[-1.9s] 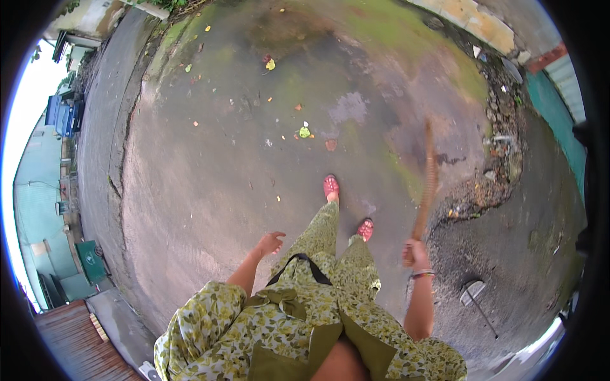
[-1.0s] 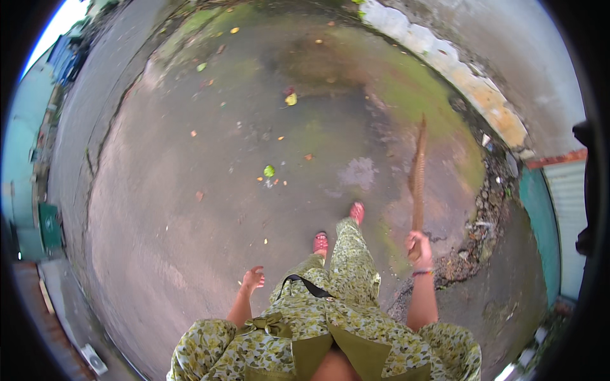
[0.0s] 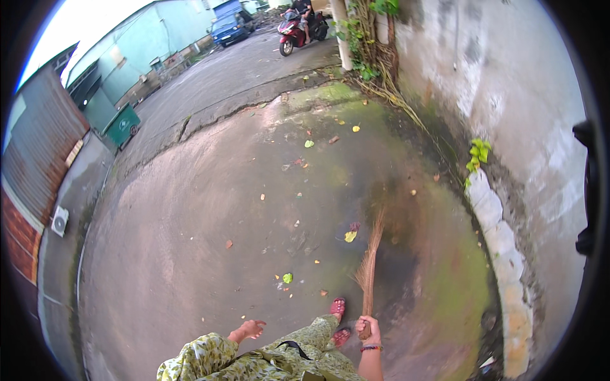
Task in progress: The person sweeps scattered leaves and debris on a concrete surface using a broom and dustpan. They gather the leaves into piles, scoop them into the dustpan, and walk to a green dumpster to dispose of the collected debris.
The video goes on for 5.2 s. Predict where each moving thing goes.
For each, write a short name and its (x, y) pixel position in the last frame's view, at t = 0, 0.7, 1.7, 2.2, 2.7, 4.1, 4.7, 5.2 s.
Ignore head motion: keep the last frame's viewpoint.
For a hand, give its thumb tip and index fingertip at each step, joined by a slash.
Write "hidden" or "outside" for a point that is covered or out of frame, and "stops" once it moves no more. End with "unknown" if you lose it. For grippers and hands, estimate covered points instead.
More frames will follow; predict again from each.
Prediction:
brown stick broom: (368, 271) hidden (444, 167) (411, 174) (401, 110) (368, 73) (339, 92) (339, 75)
left hand: (261, 329)/(266, 324) (294, 262)/(298, 257) (343, 241)/(345, 238) (332, 271)/(331, 270) (356, 176)/(355, 175) (341, 138)/(339, 141) (343, 107)/(342, 111) (349, 112)/(347, 117)
right hand: (362, 317)/(364, 321) (468, 288)/(464, 283) (451, 198)/(453, 199) (427, 203)/(428, 205) (420, 129)/(422, 131) (377, 81)/(379, 81) (358, 92)/(359, 93) (350, 80)/(351, 80)

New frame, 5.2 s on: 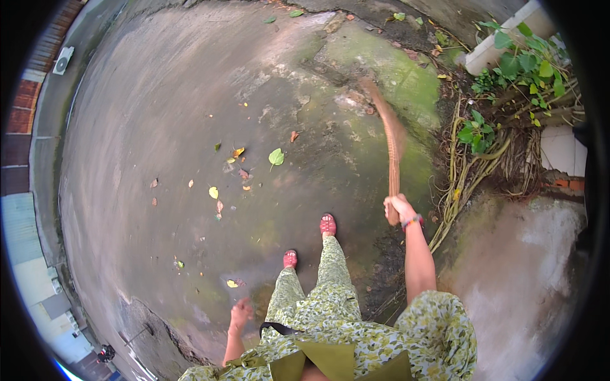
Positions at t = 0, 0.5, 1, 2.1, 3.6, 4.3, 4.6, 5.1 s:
brown stick broom: (394, 152) (335, 168) (290, 172) (200, 255) (274, 322) (228, 328) (228, 345) (205, 317)
left hand: (248, 308)/(249, 299) (244, 296)/(244, 288) (251, 334)/(252, 328) (210, 268)/(213, 262) (262, 300)/(266, 300) (241, 316)/(244, 318) (240, 334)/(246, 340) (212, 316)/(218, 315)
right hand: (386, 202)/(387, 204) (387, 239)/(388, 229) (292, 223)/(292, 224) (261, 246)/(262, 242) (155, 217)/(156, 216) (156, 229)/(157, 227) (153, 250)/(154, 249) (165, 257)/(166, 253)

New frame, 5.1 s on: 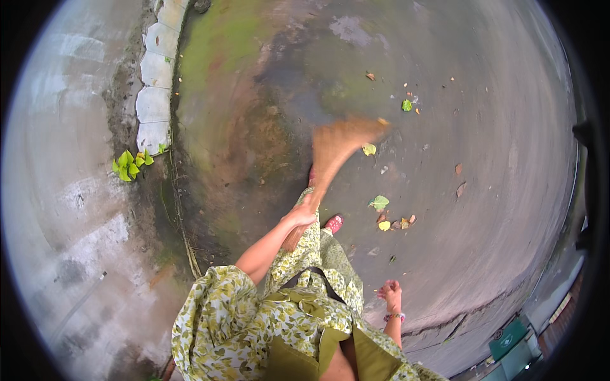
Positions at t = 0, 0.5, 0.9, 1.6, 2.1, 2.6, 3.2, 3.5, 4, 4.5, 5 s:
brown stick broom: (329, 162) (299, 174) (367, 201) (321, 196) (365, 219) (305, 83) (417, 158) (377, 89) (324, 0) (490, 20) outside
small bright green leaf: (406, 105) (406, 105) (406, 105) (406, 105) (406, 105) (406, 105) (436, 163) (432, 172) stops
left hand: (311, 216)/(308, 191) (274, 247)/(274, 227) (332, 236)/(336, 223) (285, 250)/(283, 229) (317, 256)/(327, 229) (310, 136)/(297, 110) (387, 184)/(392, 164) (356, 141)/(345, 117) (343, 30)/(343, 32) (478, 19)/(474, 20) outside
right hand: (385, 284)/(386, 282) (394, 264)/(395, 261) (399, 290)/(399, 287) (390, 292)/(391, 288) (394, 295)/(395, 293) (399, 284)/(400, 280) (393, 294)/(394, 292) (429, 245)/(429, 244) (473, 157)/(472, 156) (473, 155)/(471, 158) (495, 51)/(495, 51)

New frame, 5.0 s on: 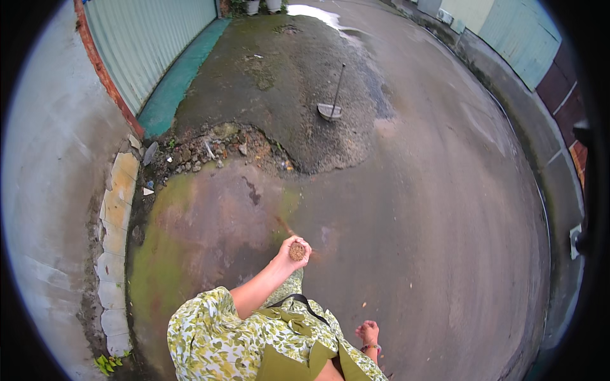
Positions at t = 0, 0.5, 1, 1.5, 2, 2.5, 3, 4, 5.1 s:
brown stick broom: (296, 250) (261, 130) (300, 81) (299, 77) (301, 86) (331, 84) (383, 154) outside outside
gray long-handled dustpan: (330, 111) (330, 111) (330, 111) (333, 112) (332, 118) (344, 153) (323, 286) (209, 303) outside
left hand: (300, 237)/(296, 240) (258, 121)/(261, 123) (300, 93)/(300, 95) (293, 86)/(293, 86) (288, 86)/(287, 85) (323, 92)/(321, 92) (375, 158)/(374, 158) (354, 372)/(355, 370) outside
right hand: (363, 325)/(365, 323) (395, 287)/(398, 290) (386, 102)/(393, 105) (345, 71)/(353, 74) (345, 79)/(347, 81) (357, 119)/(361, 121) (342, 245)/(338, 251) (190, 351)/(189, 348) outside

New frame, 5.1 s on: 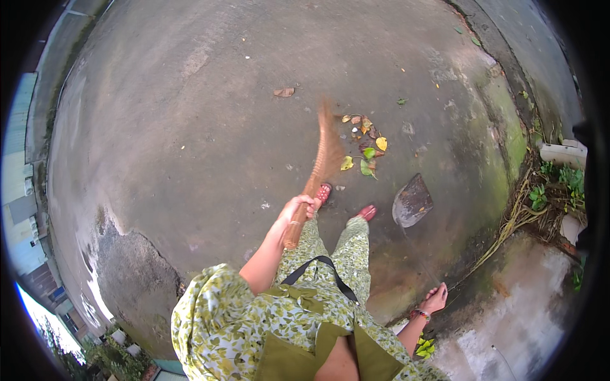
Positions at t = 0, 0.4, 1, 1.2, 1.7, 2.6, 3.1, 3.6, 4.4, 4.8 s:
brown stick broom: (321, 167) (283, 119) (388, 178) (364, 201) (332, 236) (438, 221) (464, 175) (476, 179) (460, 155) (469, 149)
gray long-handled dustpan: (412, 202) (433, 181) (455, 192) (457, 189) (458, 178) (463, 140) (462, 133) (473, 128) (479, 125) (483, 124)
large pale green leaf: (366, 169) (366, 169) (366, 169) (366, 169) (366, 169) (366, 169) (366, 169) (366, 169) (437, 138) (479, 120)
small bright green leaf: (369, 152) (369, 152) (369, 152) (369, 152) (369, 152) (369, 152) (369, 152) (369, 152) (369, 152) (486, 124)
pointed yellow-green leaf: (347, 163) (347, 163) (347, 163) (347, 163) (347, 163) (347, 163) (429, 125) (444, 110) hidden hidden
left hand: (312, 202)/(310, 199) (299, 144)/(295, 143) (384, 230)/(370, 211) (368, 258)/(351, 238) (361, 242)/(358, 242) (462, 232)/(451, 232) (489, 193)/(479, 191) (491, 211)/(477, 203) (472, 191)/(457, 177) (480, 185)/(464, 171)
right hand: (444, 284)/(443, 283) (487, 245)/(485, 246) (492, 220)/(491, 219) (495, 218)/(495, 217) (517, 190)/(517, 188) (499, 132)/(496, 127) (498, 126)/(495, 121) (502, 124)/(499, 120) stops

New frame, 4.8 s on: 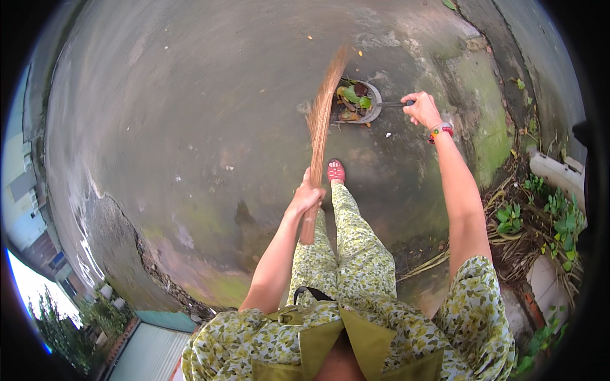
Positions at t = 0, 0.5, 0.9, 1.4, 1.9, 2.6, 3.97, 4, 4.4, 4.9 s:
brown stick broom: (319, 138) (284, 125) (273, 53) (333, 129) (351, 161) (405, 139) (351, 229) (346, 224) (303, 182) (347, 276)
gray long-handled dustpan: (357, 102) (373, 100) (386, 119) (395, 160) (399, 169) (409, 205) (388, 248) (387, 251) (375, 259) (378, 267)
large pale green leaf: (347, 94) (370, 93) (392, 113) (400, 155) (403, 164) (416, 204) (395, 247) (394, 250) (382, 258) (384, 266)
small bright green leaf: (364, 102) (380, 106) (389, 128) (396, 170) (397, 176) (405, 213) (383, 254) (382, 257) (371, 265) (374, 273)
left hand: (322, 194)/(308, 168) (271, 186)/(261, 155) (276, 88)/(269, 72) (284, 165)/(294, 137) (313, 199)/(320, 171) (368, 159)/(379, 132) (316, 252)/(329, 226) (308, 248)/(319, 221) (286, 210)/(290, 190) (312, 291)/(325, 273)
right hand: (407, 109)/(404, 102) (428, 135)/(426, 126) (425, 197)/(428, 190) (413, 227)/(417, 220) (399, 235)/(401, 230) (398, 265)/(401, 262) (383, 293)/(387, 289) (382, 296)/(385, 292) (375, 300)/(379, 297) (368, 296)/(372, 292)

